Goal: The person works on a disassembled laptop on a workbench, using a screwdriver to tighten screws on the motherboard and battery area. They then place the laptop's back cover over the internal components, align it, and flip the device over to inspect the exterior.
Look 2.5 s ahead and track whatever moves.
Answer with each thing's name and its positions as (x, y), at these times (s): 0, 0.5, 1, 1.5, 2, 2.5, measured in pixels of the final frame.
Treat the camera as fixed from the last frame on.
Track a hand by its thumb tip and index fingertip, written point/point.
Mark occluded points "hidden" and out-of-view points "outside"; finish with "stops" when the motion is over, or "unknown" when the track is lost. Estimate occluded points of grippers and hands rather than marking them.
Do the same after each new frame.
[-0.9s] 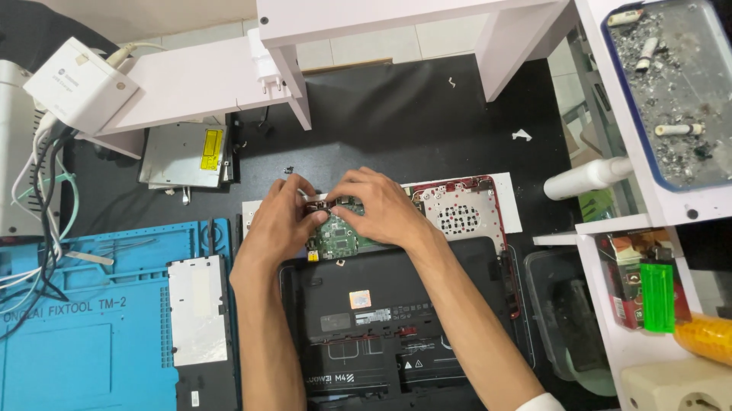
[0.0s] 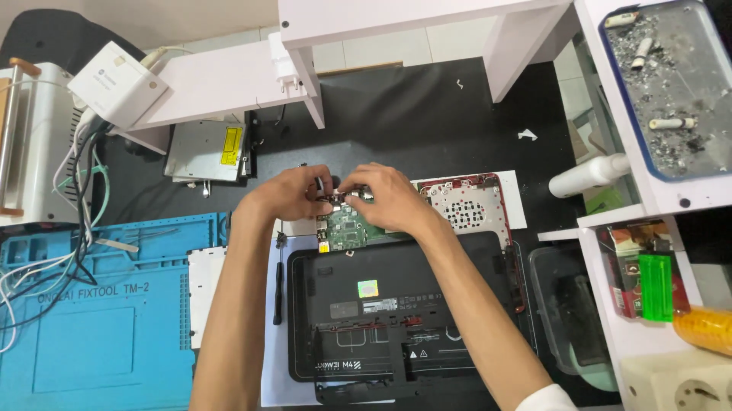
black laptop back cover: (408, 320) (408, 320) (409, 332) (374, 358) (403, 265) (397, 255)
left hand: (331, 212)/(326, 193) (316, 220)/(305, 196) (314, 324)/(299, 306) (343, 284)/(348, 250) (307, 290)/(275, 266) (302, 264)/(291, 247)
right hand: (349, 201)/(345, 192) (427, 241)/(439, 205) (485, 279)/(509, 240) (431, 355)/(422, 342) (471, 303)/(467, 303) (439, 331)/(431, 315)

